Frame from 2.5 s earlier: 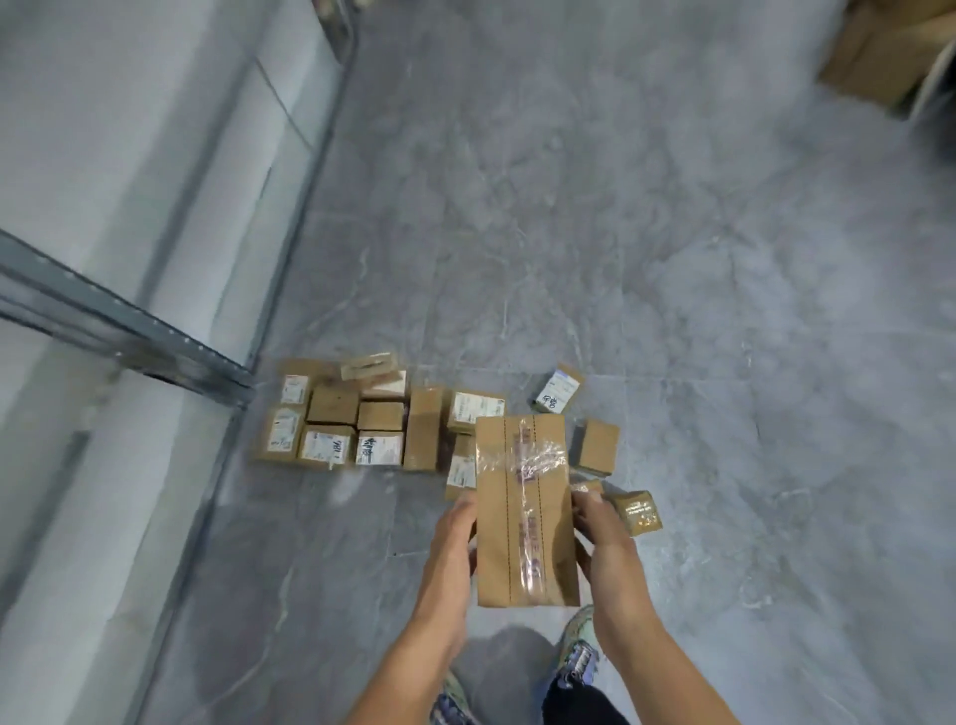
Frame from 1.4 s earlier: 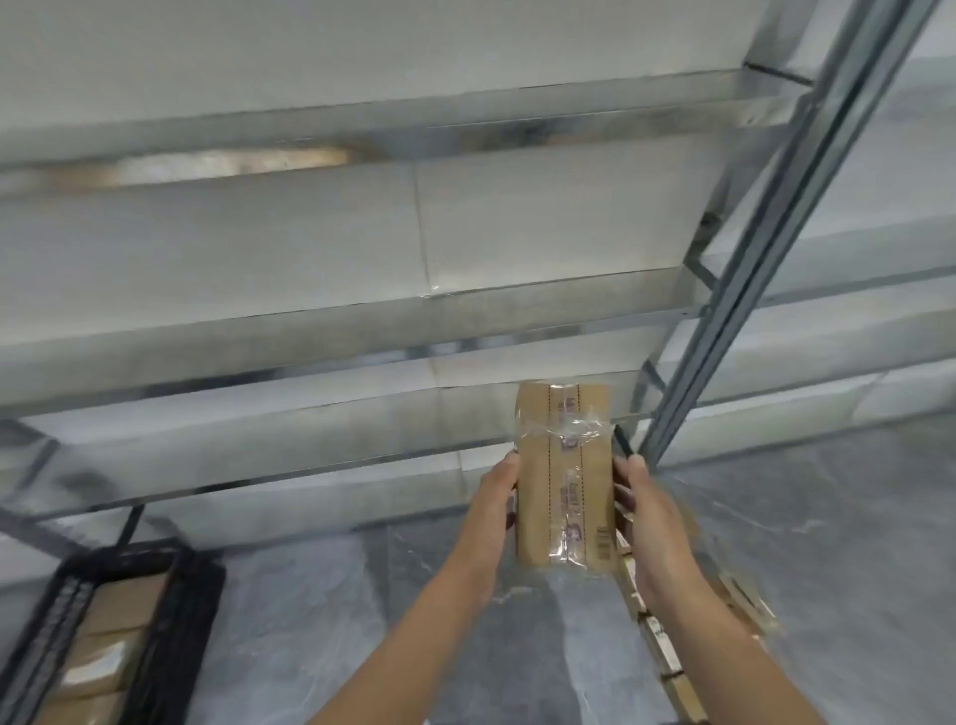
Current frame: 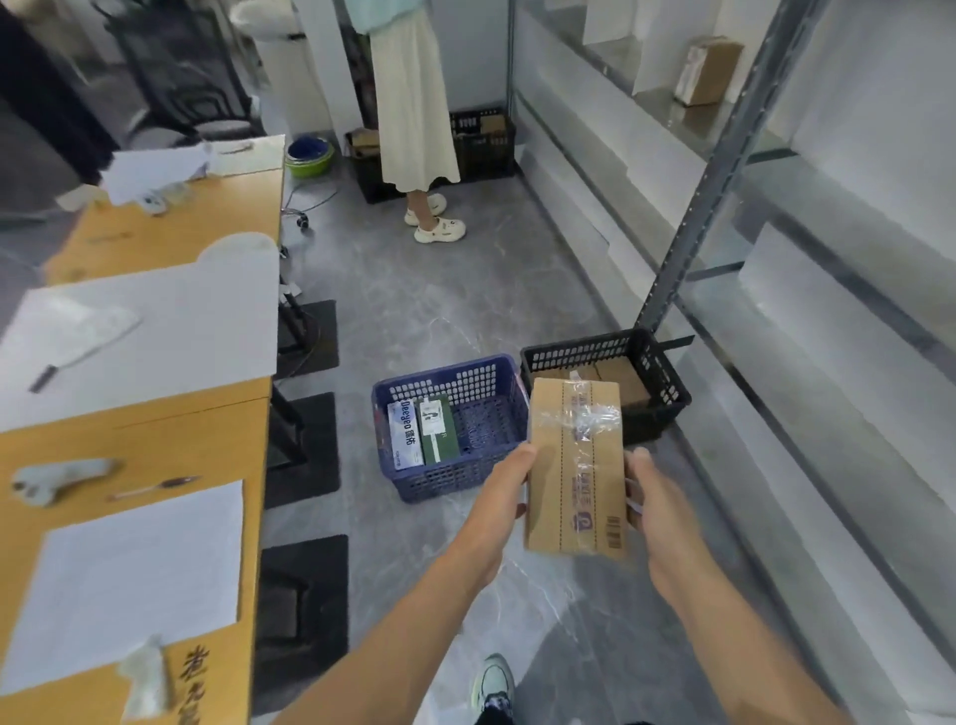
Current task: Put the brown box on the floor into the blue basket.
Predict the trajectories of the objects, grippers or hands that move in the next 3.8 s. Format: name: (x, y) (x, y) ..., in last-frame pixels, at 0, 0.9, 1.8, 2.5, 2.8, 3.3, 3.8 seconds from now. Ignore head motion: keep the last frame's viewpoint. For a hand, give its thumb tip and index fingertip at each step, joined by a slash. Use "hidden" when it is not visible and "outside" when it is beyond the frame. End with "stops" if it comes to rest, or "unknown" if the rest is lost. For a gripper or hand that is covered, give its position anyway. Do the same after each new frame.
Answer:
brown box with clear tape: (577, 466) (504, 352) (470, 393) (467, 409) (467, 411) (467, 414) (465, 391)
left hand: (530, 446)/(559, 447) (483, 338)/(488, 356) (459, 373)/(463, 397) (473, 405)/(464, 414) (474, 411)/(468, 418) (474, 416)/(469, 422) (469, 383)/(470, 391)
right hand: (635, 452)/(598, 460) (526, 332)/(513, 345) (485, 386)/(477, 391) (478, 403)/(477, 410) (479, 403)/(476, 410) (476, 408)/(481, 412) (481, 379)/(484, 388)

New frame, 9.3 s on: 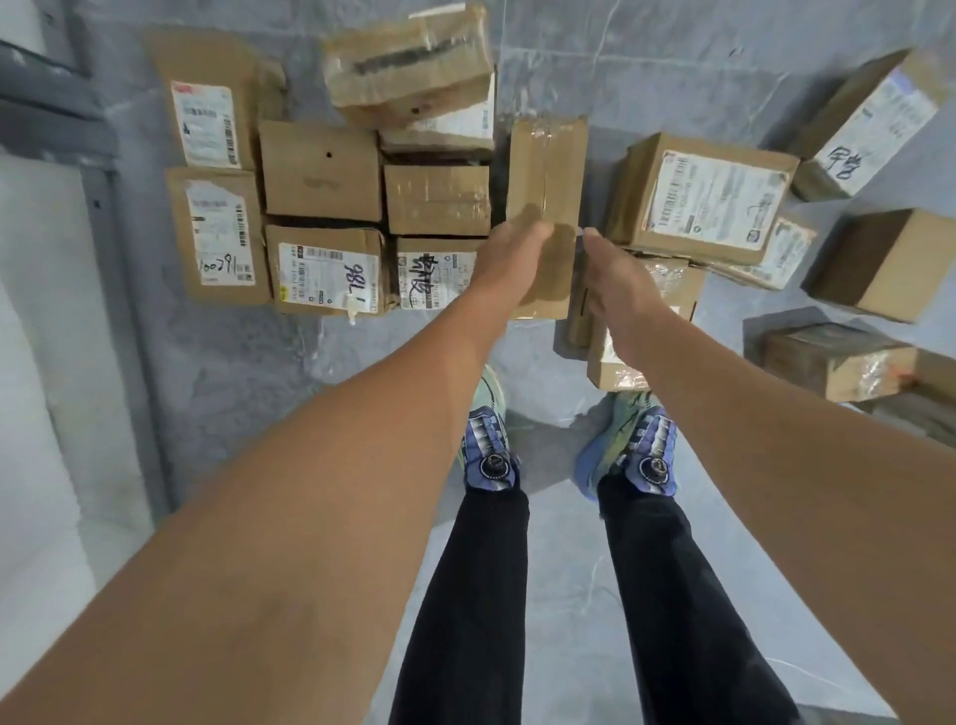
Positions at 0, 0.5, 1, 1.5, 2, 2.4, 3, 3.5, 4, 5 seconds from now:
long brown box with 7786 label: (544, 218) (549, 217) (551, 205) hidden hidden hidden hidden hidden outside outside
left hand: (548, 223)/(541, 240) (550, 222)/(509, 219) (530, 204)/(488, 193) unknown
right hand: (586, 236)/(570, 252) (568, 205)/(551, 224) (618, 190)/(572, 201) unknown

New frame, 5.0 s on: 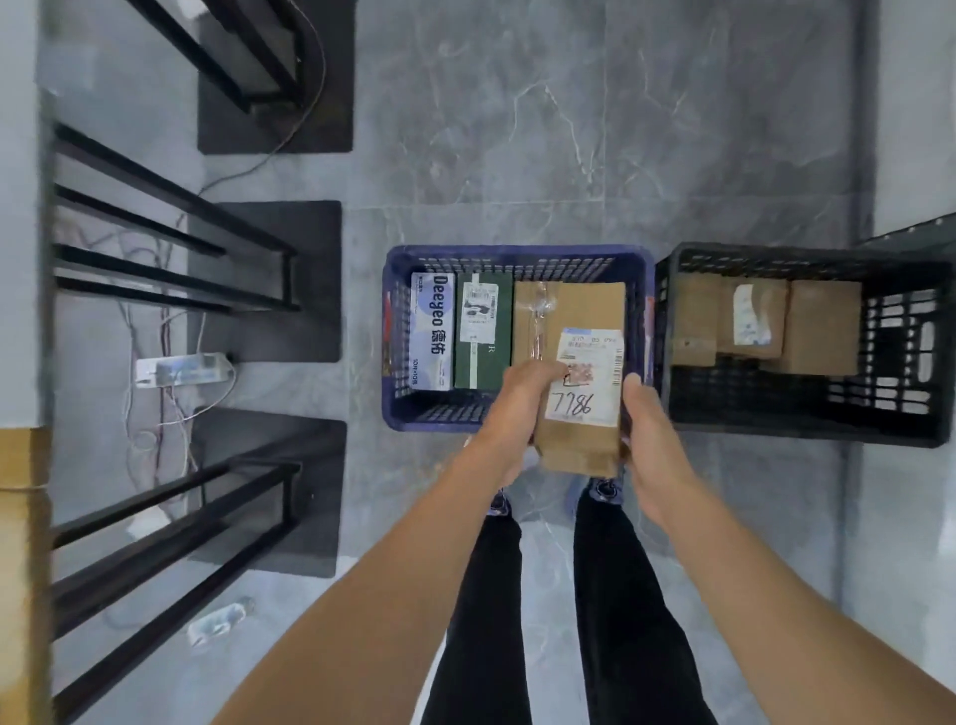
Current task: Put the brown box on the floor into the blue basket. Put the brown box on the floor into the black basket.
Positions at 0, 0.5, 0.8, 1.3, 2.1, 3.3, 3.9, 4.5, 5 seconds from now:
long brown box with 7786 label: (584, 377) (596, 348) (590, 331) (586, 327) (587, 324) hidden hidden hidden hidden
left hand: (573, 374)/(570, 381) (579, 344)/(589, 347) (575, 334)/(581, 339) (585, 338)/(578, 337) (585, 327)/(583, 334) unknown
right hand: (631, 377)/(601, 387) (624, 345)/(600, 359) (611, 330)/(594, 345) (599, 322)/(587, 337) (610, 309)/(590, 320) unknown

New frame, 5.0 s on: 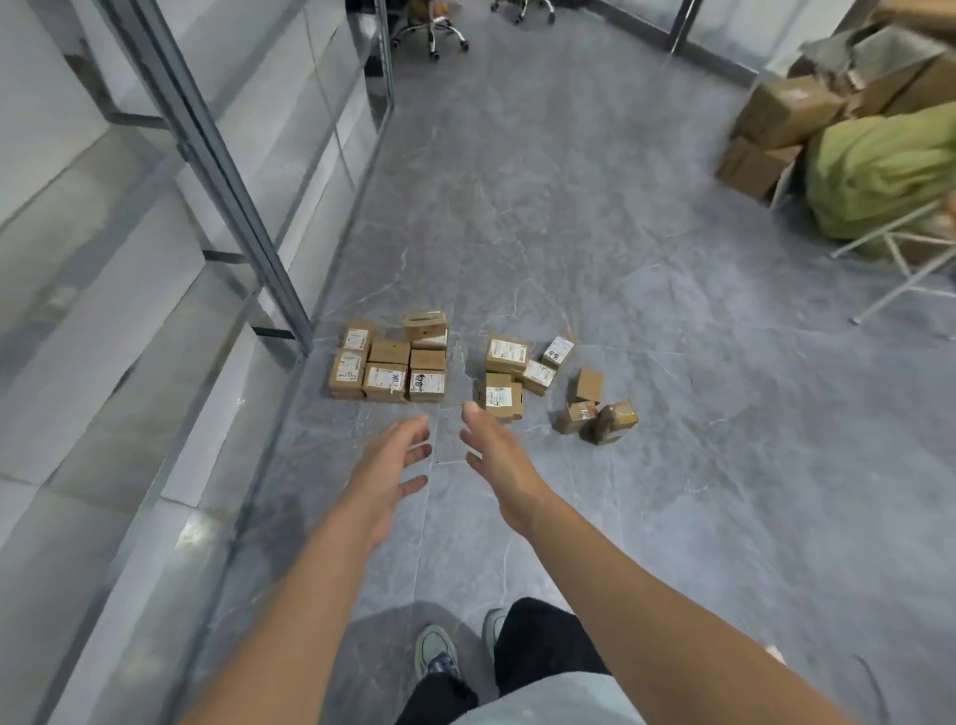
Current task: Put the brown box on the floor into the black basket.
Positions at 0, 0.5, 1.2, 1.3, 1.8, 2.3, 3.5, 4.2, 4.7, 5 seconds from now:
worn brown box with white label: (612, 422) (612, 422) (612, 422) (612, 422) (612, 422) (612, 422) (632, 230) (553, 159) (391, 396) (298, 670)
left hand: (423, 417)/(428, 419) (514, 386)/(514, 393) (660, 367)/(657, 373) (657, 366)/(657, 370) (628, 379)/(626, 385) (612, 399)/(612, 413) (626, 198)/(622, 209) (571, 121)/(554, 120) (402, 427)/(370, 389) outside
right hand: (464, 403)/(464, 405) (573, 371)/(560, 379) (710, 366)/(694, 380) (706, 364)/(688, 379) (670, 373)/(660, 391) (646, 399)/(632, 417) (682, 202)/(649, 213) (602, 90)/(563, 115) (406, 295)/(382, 351) (274, 575)/(262, 664)

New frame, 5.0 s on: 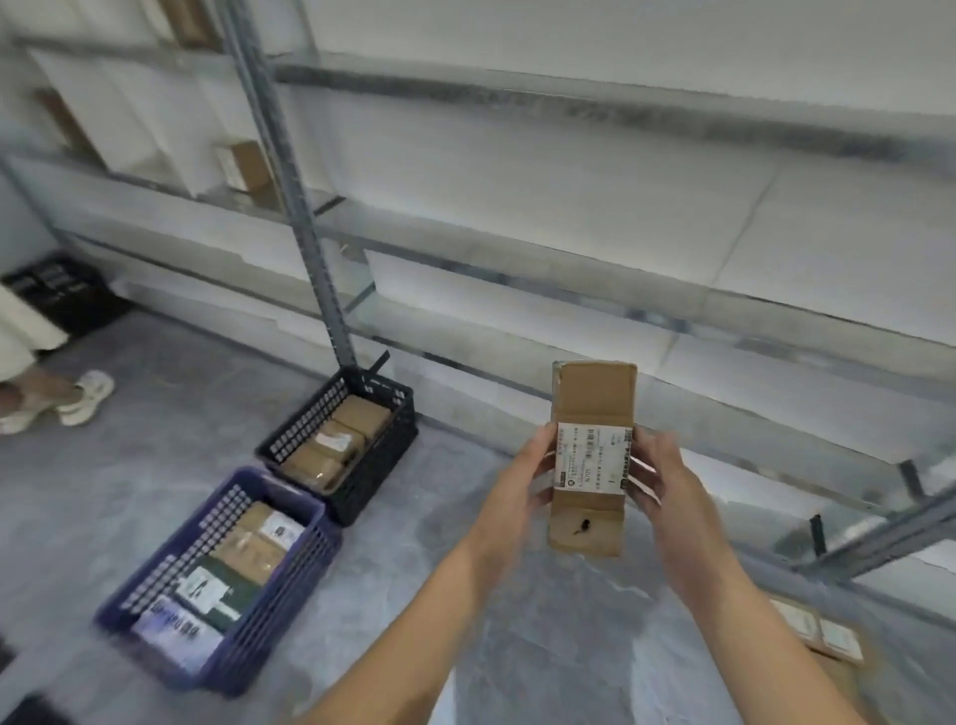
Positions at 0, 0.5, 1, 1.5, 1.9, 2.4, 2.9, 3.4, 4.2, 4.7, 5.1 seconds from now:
worn brown box with white label: (592, 457) (413, 416) (379, 383) (331, 372) (308, 369) (309, 363) (326, 402) (351, 447) (349, 476) stops
left hand: (548, 429)/(583, 424) (365, 409)/(395, 394) (338, 374)/(357, 368) (287, 367)/(311, 369) (283, 366)/(297, 365) (302, 356)/(280, 369) (308, 397)/(292, 429) (336, 449)/(317, 471) (346, 469)/(336, 486) (336, 452)/(334, 468) (288, 362)/(289, 371)
right hand: (662, 434)/(614, 429) (450, 373)/(422, 388) (395, 332)/(379, 364) (347, 343)/(332, 360) (318, 328)/(316, 358) (320, 335)/(321, 355) (342, 378)/(335, 377) (353, 418)/(369, 432) (356, 458)/(362, 463) (346, 431)/(352, 434) (321, 338)/(326, 346)

